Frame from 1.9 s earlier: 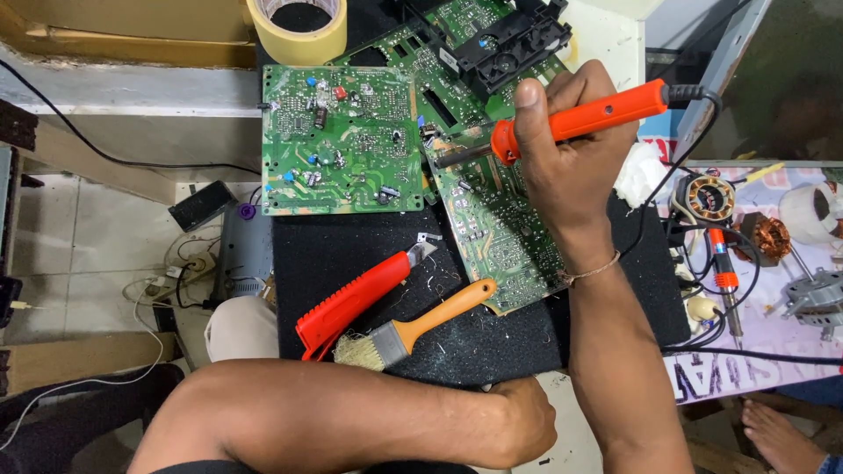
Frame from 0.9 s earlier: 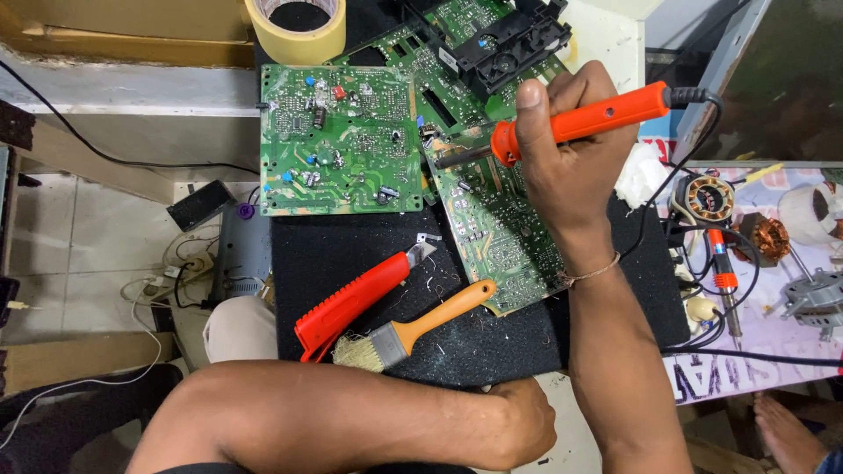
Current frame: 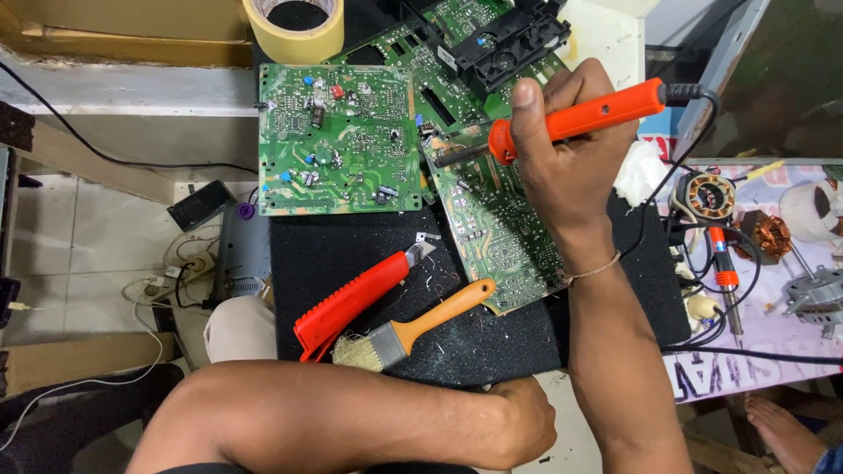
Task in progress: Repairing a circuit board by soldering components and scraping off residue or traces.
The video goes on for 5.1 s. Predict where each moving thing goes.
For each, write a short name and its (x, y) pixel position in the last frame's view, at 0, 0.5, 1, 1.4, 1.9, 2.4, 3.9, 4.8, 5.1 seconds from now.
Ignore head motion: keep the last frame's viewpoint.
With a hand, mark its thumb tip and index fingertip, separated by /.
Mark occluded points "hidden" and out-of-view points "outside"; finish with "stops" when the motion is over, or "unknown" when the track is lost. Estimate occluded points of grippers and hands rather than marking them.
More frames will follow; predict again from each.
orange soldering iron: (556, 125) (560, 124) (563, 121) (560, 122) (593, 116) (612, 115) (581, 112) (575, 110) (617, 103)
orange-handled paintbrush: (412, 327) (412, 327) (412, 327) (412, 327) (412, 327) (412, 327) (399, 261) (457, 366) (434, 205)
left hand: (511, 438)/(518, 441) (511, 440)/(519, 442) (513, 436)/(518, 439) (517, 437)/(521, 441) (517, 430)/(519, 437) (491, 357)/(482, 341) (422, 257)/(407, 257) (450, 353)/(471, 344) (455, 212)/(457, 185)
right hand: (522, 84)/(547, 127) (530, 80)/(554, 124) (534, 78)/(555, 120) (529, 79)/(551, 119) (570, 69)/(583, 111) (596, 65)/(596, 104) (557, 73)/(569, 115) (548, 71)/(559, 110) (610, 56)/(602, 98)

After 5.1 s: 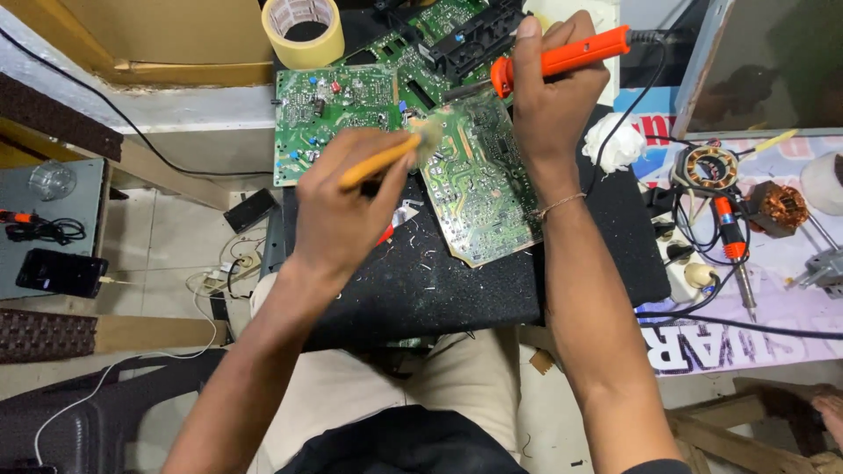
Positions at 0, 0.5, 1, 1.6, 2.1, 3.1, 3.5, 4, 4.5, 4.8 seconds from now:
orange soldering iron: (545, 62) (551, 58) (550, 60) (550, 61) (553, 60) (536, 69) (515, 80) (507, 82) (505, 87) (503, 88)
orange-handled paintbrush: (394, 153) (410, 125) (412, 131) (423, 162) (432, 272) (449, 270) stops
red utility knife: (366, 246) (366, 246) (366, 246) (366, 246) (366, 246) (352, 244) (349, 239) (346, 238) (346, 230) (339, 224)
left hand: (410, 158)/(408, 134) (430, 137)/(424, 130) (428, 135)/(420, 132) (437, 158)/(432, 162) (412, 270)/(430, 265) (375, 245)/(347, 214) (362, 249)/(340, 236) (358, 243)/(341, 231) (358, 229)/(340, 222) (382, 233)/(350, 224)
right hand: (529, 22)/(535, 60) (535, 19)/(545, 57) (531, 21)/(541, 59) (532, 20)/(539, 58) (536, 22)/(543, 60) (510, 35)/(533, 72) (481, 56)/(508, 87) (471, 60)/(501, 87) (467, 64)/(500, 92) (465, 66)/(500, 93)

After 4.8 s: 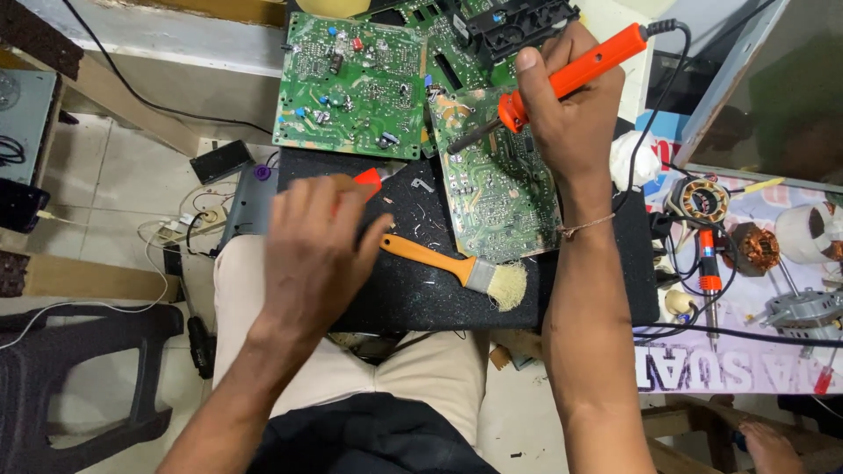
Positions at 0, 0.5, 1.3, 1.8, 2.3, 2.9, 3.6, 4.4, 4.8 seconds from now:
orange soldering iron: (556, 84) (557, 86) (555, 84) (556, 84) (557, 84) (555, 86) (600, 76) (624, 73) (621, 73)
orange-handled paintbrush: (454, 266) (455, 274) (366, 169) (371, 165) (381, 162) (382, 161) (401, 156) (398, 145) (424, 164)
left hand: (391, 217)/(358, 201) (450, 282)/(430, 264) (347, 184)/(341, 178) (362, 176)/(351, 170) (371, 176)/(360, 171) (373, 175)/(362, 168) (389, 174)/(384, 159) (388, 163)/(385, 150) (411, 188)/(409, 173)
right hand: (522, 50)/(549, 89) (524, 50)/(552, 89) (521, 52)/(549, 89) (520, 51)/(548, 90) (522, 51)/(549, 92) (518, 55)/(546, 92) (578, 30)/(590, 75) (618, 26)/(613, 69) (611, 24)/(611, 68)

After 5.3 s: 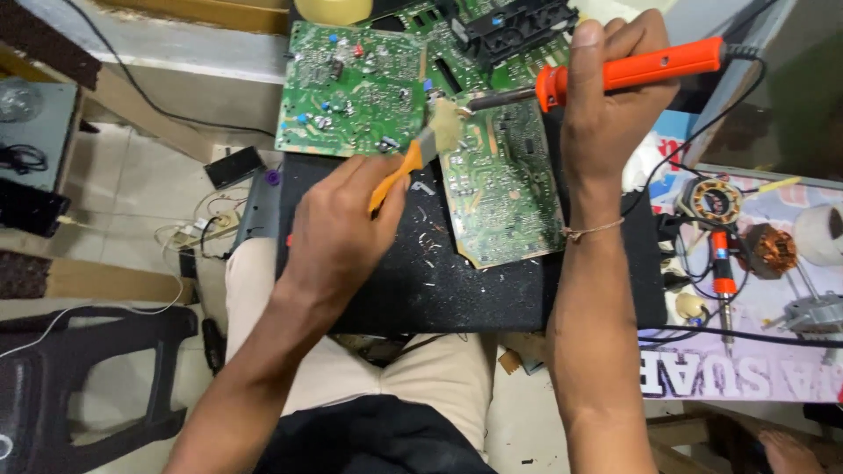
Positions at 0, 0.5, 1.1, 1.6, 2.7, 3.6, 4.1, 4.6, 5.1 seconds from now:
orange soldering iron: (605, 74) (547, 88) (549, 89) (547, 93) (546, 93) (596, 76) (594, 77) (588, 77) (549, 88)
orange-handled paintbrush: (411, 159) (388, 159) (388, 161) (387, 161) (387, 162) (411, 176) (402, 164) (385, 150) (374, 165)
left hand: (400, 182)/(398, 163) (380, 179)/(378, 165) (379, 179)/(377, 164) (378, 180)/(377, 164) (374, 180)/(375, 167) (401, 191)/(399, 184) (396, 186)/(387, 178) (378, 176)/(373, 165) (361, 182)/(362, 170)
right hand: (592, 31)/(599, 72) (511, 54)/(542, 93) (514, 53)/(542, 90) (509, 59)/(541, 96) (509, 58)/(539, 94) (585, 23)/(595, 71) (582, 28)/(591, 72) (572, 28)/(586, 76) (516, 51)/(545, 88)

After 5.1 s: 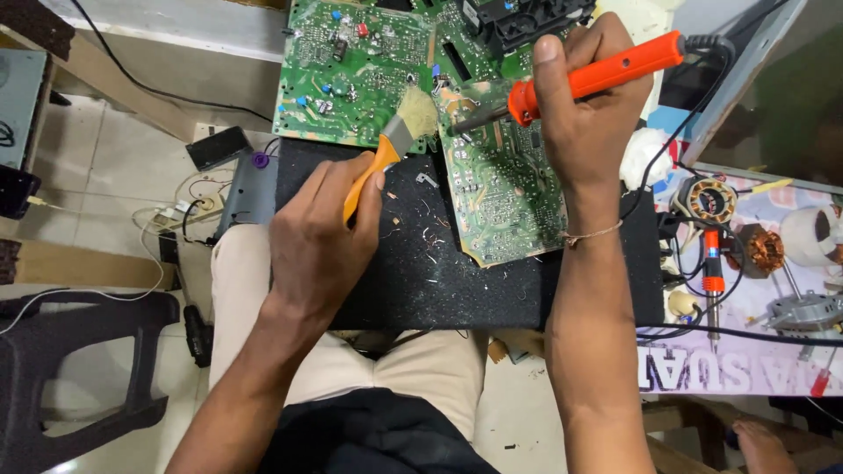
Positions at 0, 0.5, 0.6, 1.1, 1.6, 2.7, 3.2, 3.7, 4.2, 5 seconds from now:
orange soldering iron: (576, 82) (576, 75) (578, 73) (559, 79) (565, 79) (564, 74) (579, 72) (578, 74) (577, 71) (578, 66)
right hand: (544, 40)/(571, 81) (550, 28)/(568, 73) (552, 30)/(571, 73) (530, 36)/(551, 74) (536, 32)/(559, 77) (537, 30)/(558, 71) (556, 25)/(575, 69) (555, 25)/(574, 72) (547, 27)/(575, 70) (546, 28)/(571, 63)

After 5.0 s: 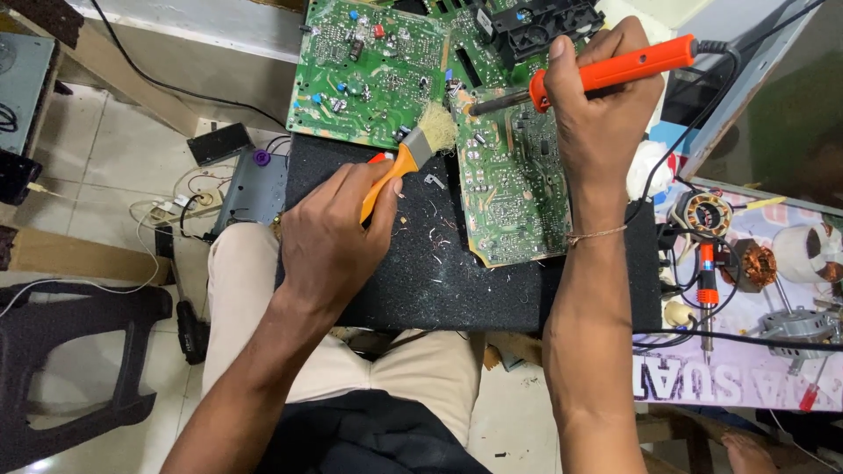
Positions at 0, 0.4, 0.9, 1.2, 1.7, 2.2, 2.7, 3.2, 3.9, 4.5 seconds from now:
orange soldering iron: (590, 76) (585, 80) (594, 81) (593, 78) (593, 78) (592, 78) (592, 76) (594, 76) (596, 78) (580, 98)
right hand: (561, 38)/(584, 73) (552, 41)/(574, 78) (568, 36)/(589, 80) (565, 37)/(591, 79) (561, 39)/(588, 81) (561, 43)/(586, 78) (561, 40)/(585, 78) (566, 37)/(588, 78) (569, 32)/(590, 81) (535, 67)/(572, 100)

